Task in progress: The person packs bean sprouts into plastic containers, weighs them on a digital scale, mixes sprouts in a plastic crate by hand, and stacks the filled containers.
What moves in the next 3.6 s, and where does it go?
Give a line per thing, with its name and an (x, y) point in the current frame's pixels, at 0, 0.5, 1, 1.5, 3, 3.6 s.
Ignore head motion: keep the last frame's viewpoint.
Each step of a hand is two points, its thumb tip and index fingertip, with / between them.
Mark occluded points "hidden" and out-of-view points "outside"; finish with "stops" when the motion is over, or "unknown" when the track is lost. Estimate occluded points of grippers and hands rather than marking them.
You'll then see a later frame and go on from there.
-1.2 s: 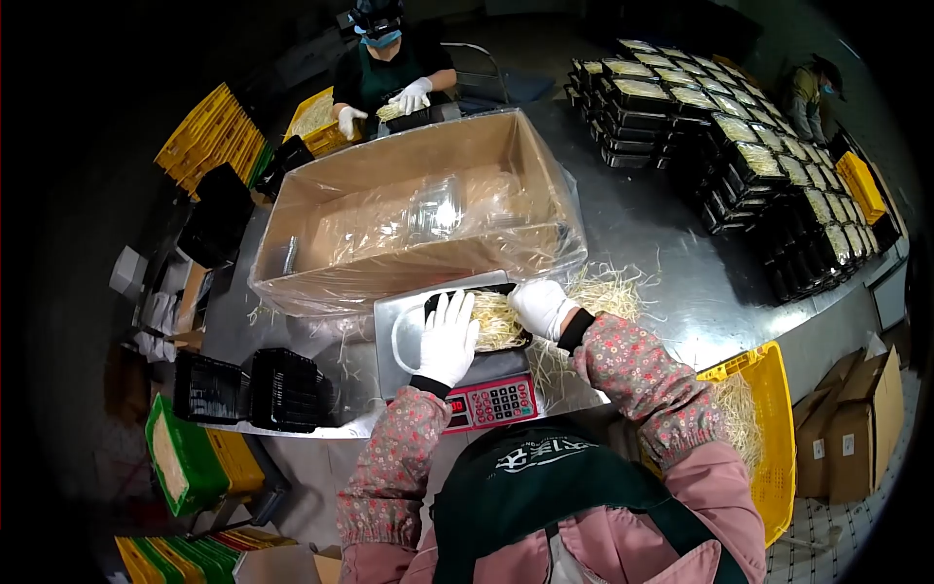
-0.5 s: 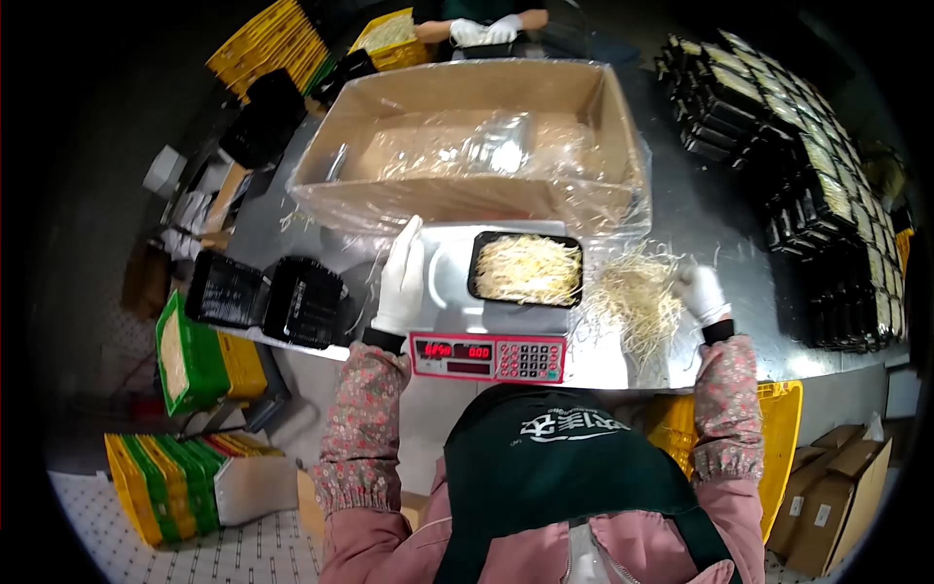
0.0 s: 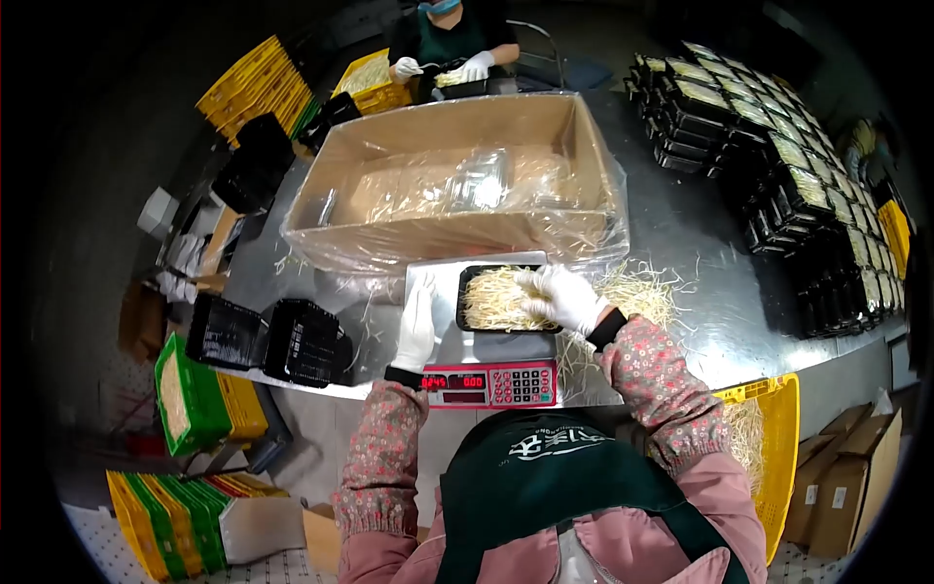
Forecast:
clear plastic lid: hidden hidden hidden hidden (545, 182) (489, 270)
left hand: (422, 292)/(427, 271) (525, 321)/(520, 276) (519, 315)/(507, 274) (501, 310)/(504, 280) (487, 298)/(468, 257) (365, 242)/(423, 239)
right hand: (528, 306)/(521, 279) (556, 317)/(552, 282) (608, 276)/(611, 274) (530, 313)/(517, 293) (558, 196)/(566, 194) (562, 265)/(546, 264)

